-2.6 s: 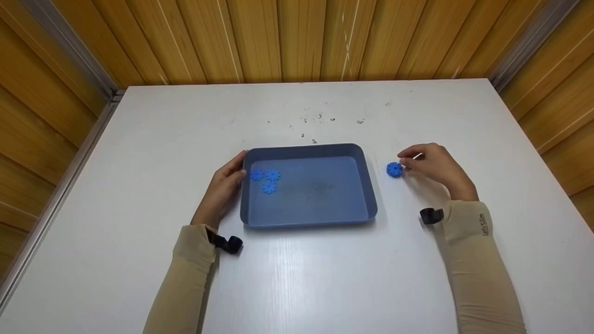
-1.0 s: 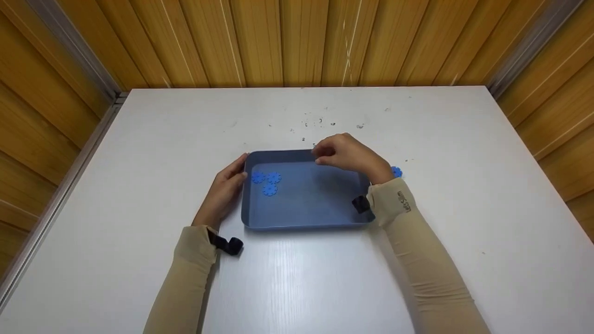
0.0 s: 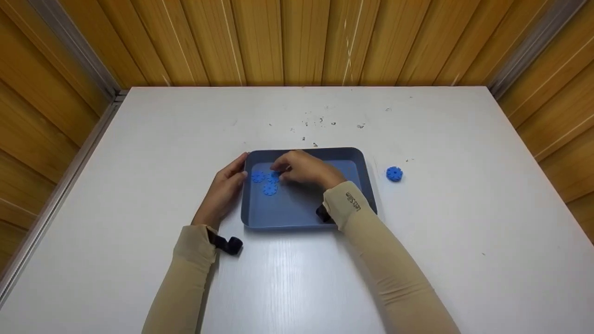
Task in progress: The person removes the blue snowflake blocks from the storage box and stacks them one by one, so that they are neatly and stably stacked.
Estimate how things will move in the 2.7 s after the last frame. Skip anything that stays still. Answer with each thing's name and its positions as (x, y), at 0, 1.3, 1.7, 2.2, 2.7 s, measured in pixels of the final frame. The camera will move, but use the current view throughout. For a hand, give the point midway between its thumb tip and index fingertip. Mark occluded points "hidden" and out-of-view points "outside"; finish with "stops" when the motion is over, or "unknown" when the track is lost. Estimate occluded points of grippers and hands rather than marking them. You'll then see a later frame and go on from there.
blue snowflake block: (274, 177) (284, 184) (293, 185) (301, 183) hidden
right hand: (281, 177) (288, 188) (294, 185) (303, 179) unknown

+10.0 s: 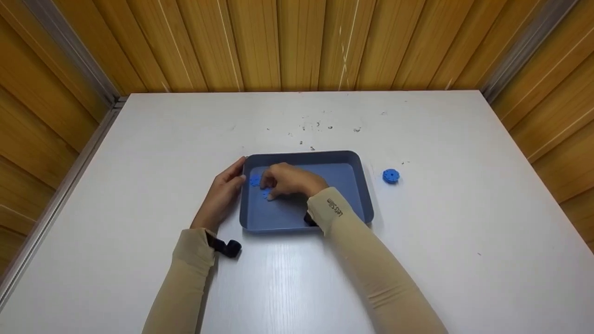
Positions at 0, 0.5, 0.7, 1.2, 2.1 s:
blue snowflake block: (266, 195) (273, 193) (277, 194) (288, 191) hidden
right hand: (269, 197) (277, 197) (281, 194) (290, 188) unknown

